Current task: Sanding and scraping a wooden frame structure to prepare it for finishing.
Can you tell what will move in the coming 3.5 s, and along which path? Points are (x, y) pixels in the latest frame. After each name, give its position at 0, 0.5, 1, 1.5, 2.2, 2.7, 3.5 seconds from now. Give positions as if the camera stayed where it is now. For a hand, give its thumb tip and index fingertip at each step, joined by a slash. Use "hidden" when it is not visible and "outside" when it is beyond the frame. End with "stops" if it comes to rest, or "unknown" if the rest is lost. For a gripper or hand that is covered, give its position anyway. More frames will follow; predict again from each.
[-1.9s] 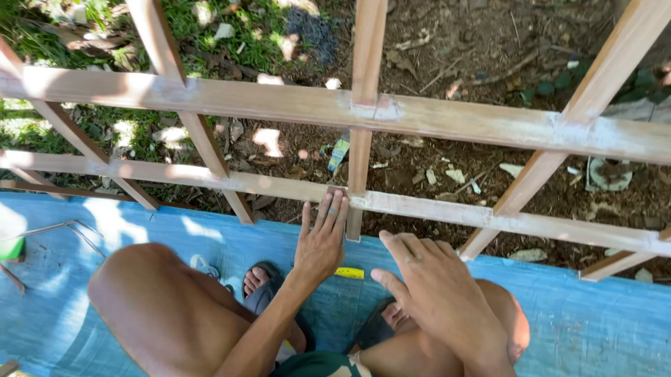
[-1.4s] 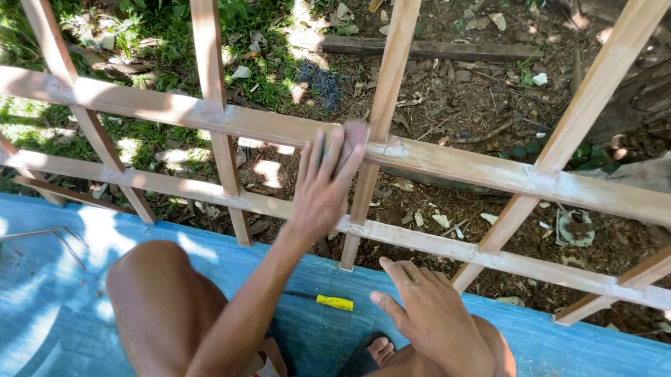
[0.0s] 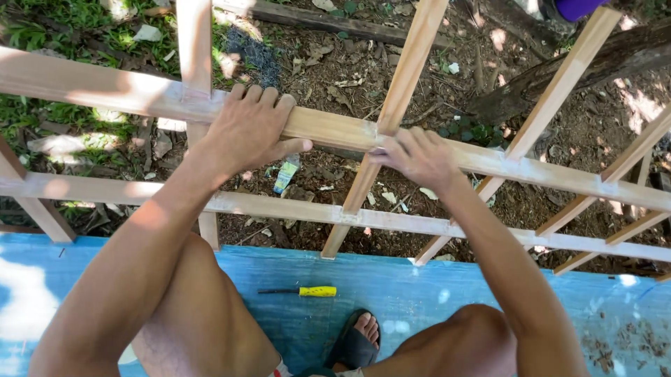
sandpaper-wrapped wooden sanding block: (384, 153) (385, 154) (328, 143) (306, 143) (395, 153) (325, 117) (421, 161)
left hand: (311, 146)/(286, 110) (305, 145)/(293, 100) (292, 75)/(289, 62) (287, 67)/(283, 75) (276, 83)/(278, 85) (273, 75)/(270, 81) (274, 70)/(269, 76)
right hand: (378, 157)/(387, 143) (376, 158)/(385, 141) (318, 148)/(321, 135) (296, 144)/(311, 130) (379, 159)/(388, 140) (312, 121)/(331, 100) (400, 167)/(427, 151)

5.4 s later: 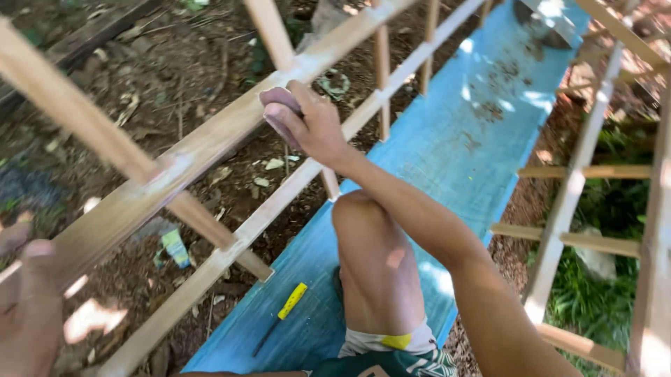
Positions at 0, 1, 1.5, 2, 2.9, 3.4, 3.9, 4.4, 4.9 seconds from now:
sandpaper-wrapped wooden sanding block: (280, 106) (403, 159) (381, 151) (384, 150) (370, 158) (361, 169) (373, 150) (384, 142) (363, 168)
right hand: (273, 110)/(291, 106) (398, 164)/(407, 151) (389, 155)/(377, 144) (391, 165)/(374, 145) (361, 175)/(363, 150) (359, 189)/(349, 167) (369, 164)/(364, 151) (372, 162)/(378, 140) (358, 180)/(363, 155)

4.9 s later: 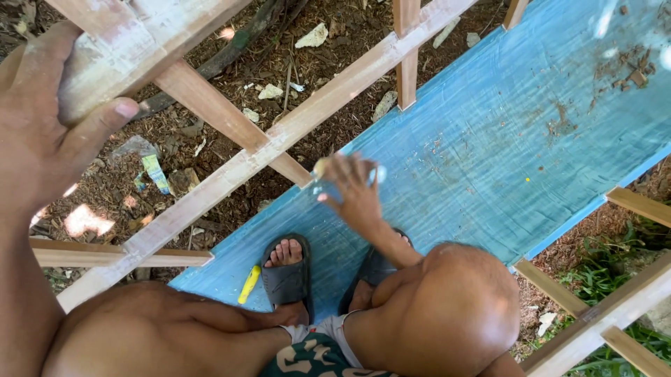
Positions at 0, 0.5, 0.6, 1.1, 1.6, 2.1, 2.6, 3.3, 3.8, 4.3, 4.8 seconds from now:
sandpaper-wrapped wooden sanding block: (333, 168) (338, 160) (382, 126) (362, 133) (323, 171) (355, 131) (366, 115) (360, 119) (378, 112) (384, 115) (376, 108)
left hand: (132, 103)/(81, 27) (132, 105)/(79, 34) (131, 105)/(81, 33) (128, 105)/(76, 25) (129, 106)/(70, 31) (128, 107)/(66, 27) (129, 106)/(67, 28) (128, 107)/(70, 27) (123, 108)/(74, 27) (123, 108)/(76, 26) (132, 104)/(85, 48)
right hand: (325, 182)/(336, 150) (329, 177)/(337, 147) (357, 153)/(373, 119) (371, 156)/(351, 133) (331, 183)/(324, 158) (353, 152)/(362, 123) (358, 136)/(366, 112) (358, 144)/(361, 115) (375, 130)/(379, 101) (379, 137)/(385, 105) (374, 128)/(379, 98)

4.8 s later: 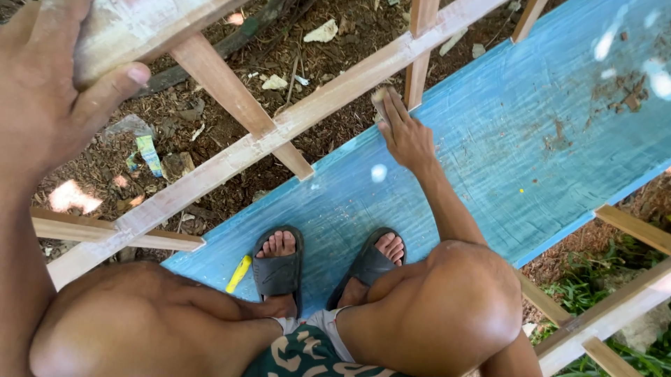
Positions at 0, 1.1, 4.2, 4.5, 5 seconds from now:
sandpaper-wrapped wooden sanding block: (383, 105) (352, 139) (366, 123) (326, 144) (330, 153)
left hand: (142, 71)/(97, 6) (136, 69)/outside unknown
right hand: (379, 125)/(386, 95) (359, 152)/(344, 130) (372, 151)/(349, 124) (345, 176)/(318, 147) (343, 175)/(324, 146)

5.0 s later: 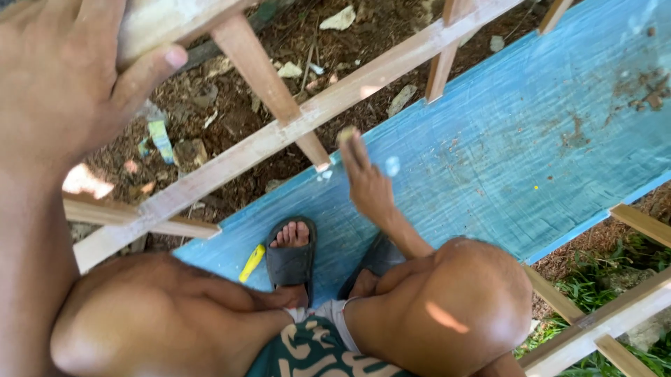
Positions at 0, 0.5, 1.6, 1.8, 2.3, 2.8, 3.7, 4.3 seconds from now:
sandpaper-wrapped wooden sanding block: (350, 145) (362, 152) (356, 151) (385, 122) (361, 151) (388, 131) (365, 153) (374, 146)
right hand: (362, 167)/(344, 137) (380, 169)/(361, 140) (381, 161)/(356, 139) (391, 145)/(373, 122) (343, 172)/(356, 146) (391, 143)/(380, 123) (383, 161)/(363, 137) (381, 163)/(372, 137)

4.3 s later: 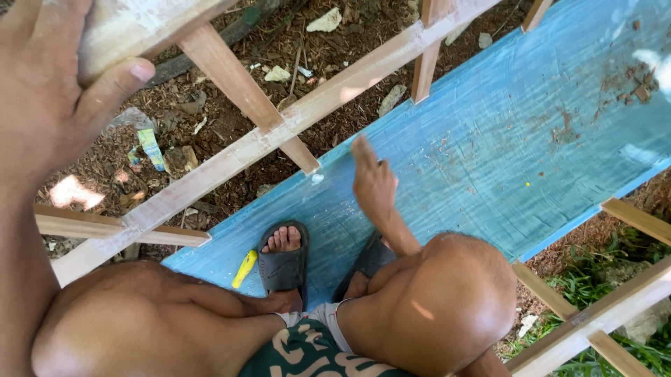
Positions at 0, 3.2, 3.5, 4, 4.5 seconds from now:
sandpaper-wrapped wooden sanding block: (362, 149) (365, 144) (378, 137) (357, 150) (357, 146)
right hand: (370, 166)/(359, 140) (381, 146)/(369, 133) (384, 142)/(372, 133) (372, 156)/(359, 146) (377, 153)/(356, 127)

